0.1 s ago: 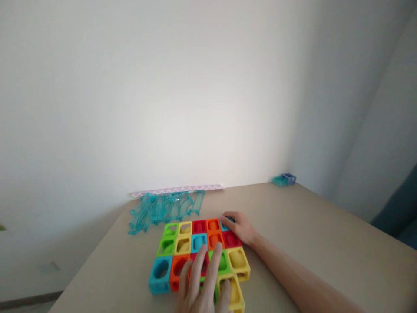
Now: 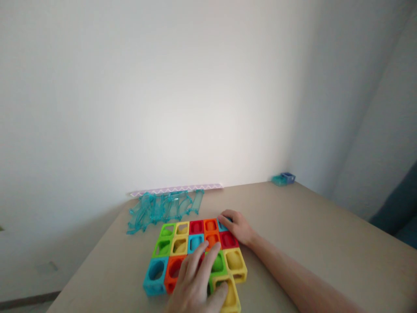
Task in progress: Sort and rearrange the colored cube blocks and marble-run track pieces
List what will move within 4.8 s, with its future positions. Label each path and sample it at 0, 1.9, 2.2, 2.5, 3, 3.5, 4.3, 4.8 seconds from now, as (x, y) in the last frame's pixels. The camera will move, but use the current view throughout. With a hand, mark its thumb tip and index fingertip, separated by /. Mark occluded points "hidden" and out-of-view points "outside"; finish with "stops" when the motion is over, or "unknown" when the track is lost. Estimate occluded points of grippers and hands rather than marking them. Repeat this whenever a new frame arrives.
green and yellow cube pair: (219, 296) (202, 312) stops
left hand: (229, 304)/(228, 289) (213, 232)/(211, 223) unknown
right hand: (218, 215)/(221, 226) (168, 252)/(172, 260) (206, 214)/(221, 215) (255, 192)/(263, 191) (247, 199)/(255, 198) (212, 220)/(214, 224) (204, 233)/(200, 234) (192, 240)/(189, 236)

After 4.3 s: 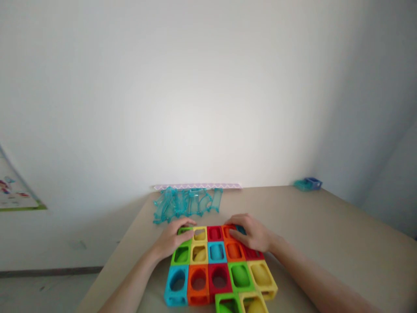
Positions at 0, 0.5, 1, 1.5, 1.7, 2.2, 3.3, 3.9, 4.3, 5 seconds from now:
red cube block: (215, 233) (215, 233) (214, 234) (213, 233) (214, 234) (210, 232) (204, 222) (194, 227) (195, 228) (198, 233)
orange and blue cube pair: (235, 231) hidden hidden hidden hidden hidden (227, 237) (232, 234) stops
left hand: (194, 230)/(194, 231) (199, 236)/(207, 228) (211, 240)/(212, 228) (211, 239)/(211, 241) (210, 239)/(211, 241) (206, 233)/(207, 235) (205, 231)/(207, 218) (201, 228)/(194, 221) (203, 232)/(195, 225) (206, 238)/(199, 227)
right hand: (231, 231)/(225, 232) (219, 237)/(215, 232) (219, 233)/(215, 231) (224, 228)/(214, 225) (223, 228)/(215, 230) (217, 235)/(209, 217) (218, 250)/(212, 231) (222, 304)/(228, 295) outside/(236, 300) (216, 310)/(235, 295)

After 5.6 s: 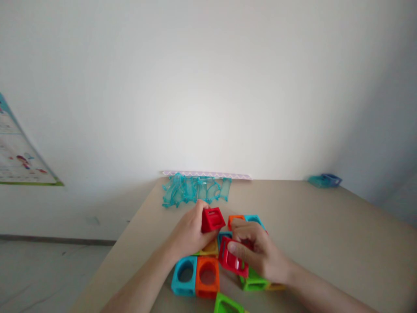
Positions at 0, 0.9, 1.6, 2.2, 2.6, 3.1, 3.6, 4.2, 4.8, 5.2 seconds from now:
green and yellow cube pair: (230, 305) (230, 305) (230, 305) (230, 305) (230, 305) (229, 302) (227, 299) (234, 299) (248, 296) (248, 296)
red cube block: (234, 257) (240, 232) (232, 237) (238, 232) (228, 221) (222, 215) (224, 218) stops
left hand: (219, 227)/(211, 216) (213, 233)/(219, 224) (215, 230)/(217, 212) (217, 237)/(219, 214) (220, 236)/(221, 212) (215, 228)/(217, 208) (216, 229)/(220, 215) stops
right hand: (228, 243)/(247, 256) (237, 211)/(237, 218) (230, 241)/(234, 210) (237, 220)/(233, 201) (231, 238)/(231, 206) outside (232, 308)/(213, 300) (243, 308)/(227, 301) (259, 224)/(270, 231) (261, 238)/(280, 252)

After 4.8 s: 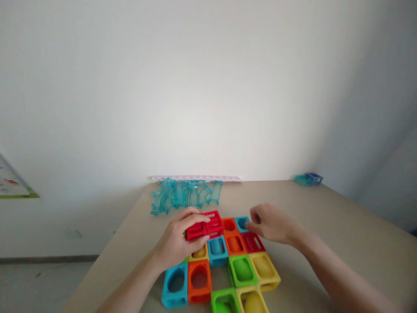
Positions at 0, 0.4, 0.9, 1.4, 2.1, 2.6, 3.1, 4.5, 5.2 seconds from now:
red cube block: (196, 229) (200, 230) (200, 229) (198, 230) (197, 232) (200, 230) (200, 233) (200, 231) (246, 197)
red cube block: (214, 223) (215, 224) (215, 224) (215, 225) (212, 226) (213, 224) (215, 233) (215, 232) (257, 199)
red cube block: (253, 243) (253, 242) (256, 243) (257, 217) (229, 219) (228, 218) (232, 220) (235, 232) (271, 199)
left hand: (204, 235)/(209, 221) (204, 236)/(209, 222) (204, 235)/(209, 221) (205, 236)/(210, 217) (207, 239)/(212, 219) (204, 235)/(210, 217) (202, 241)/(211, 220) (209, 243)/(210, 220) (204, 233)/(207, 211)
right hand: (248, 226)/(259, 231) (251, 239)/(268, 252) (263, 242)/(270, 252) (262, 218)/(264, 223) (231, 226)/(234, 220) (226, 224)/(234, 224) (238, 217)/(235, 215) (225, 244)/(219, 223) (263, 198)/(259, 188)

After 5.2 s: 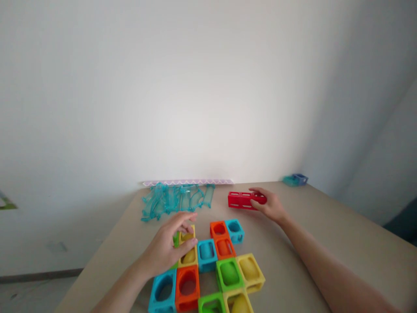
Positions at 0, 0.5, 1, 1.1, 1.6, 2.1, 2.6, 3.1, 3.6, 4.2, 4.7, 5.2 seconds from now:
red cube block: (235, 200) (234, 200) (248, 199) (249, 198) (254, 203) stops
red cube block: (246, 201) (248, 199) (263, 198) (263, 198) (267, 202) stops
red cube block: (259, 201) (262, 203) (277, 202) stops
orange and blue cube pair: (227, 230) (227, 230) (227, 230) (227, 230) (227, 230) (227, 230) (227, 230) (226, 230) (225, 230) (219, 233) (209, 225) (209, 225)
left hand: (194, 238)/(198, 215) (192, 234)/(200, 221) (193, 234)/(200, 230) (193, 234)/(200, 232) (183, 224)/(190, 222) (171, 220)/(175, 230) (175, 217)/(177, 228) (182, 222)/(179, 232) (186, 226)/(188, 231) (186, 224)/(187, 232) (184, 224)/(186, 231) (181, 222)/(182, 230)
right hand: (252, 200)/(249, 190) (232, 202)/(232, 193) (247, 198)/(247, 193) (248, 198)/(247, 194) (240, 202)/(235, 199) (212, 253)/(202, 234) (211, 251)/(193, 235) (212, 252)/(194, 233) (225, 227)/(218, 224) (216, 231)/(207, 229) (226, 216)/(218, 216) (228, 296)/(212, 258)

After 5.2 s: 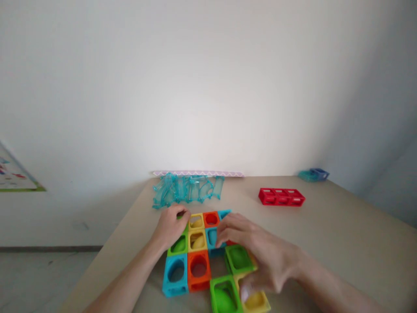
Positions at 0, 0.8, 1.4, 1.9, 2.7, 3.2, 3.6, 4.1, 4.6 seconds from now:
green and yellow cube pair: (238, 295) (237, 294) (236, 274) (237, 275) (237, 262) (231, 256) stops
green and yellow cube pair: (248, 258) (248, 258) (248, 258) (248, 258) (248, 258) (248, 258) (264, 253) (263, 228) (248, 228)
left hand: (190, 211)/(191, 219) (193, 213)/(197, 218) (192, 213)/(196, 218) (192, 213)/(196, 221) (191, 211)/(194, 219) (192, 212)/(195, 217) (192, 211)/(194, 219) (193, 212)/(195, 219) (184, 207)/(190, 210)
right hand: (238, 288)/(222, 249) outside/(230, 280) (228, 305)/(210, 252) outside/(207, 237) (251, 289)/(223, 210) (253, 269)/(230, 203) (254, 269)/(229, 211) (245, 221)/(252, 217) (239, 211)/(238, 213)

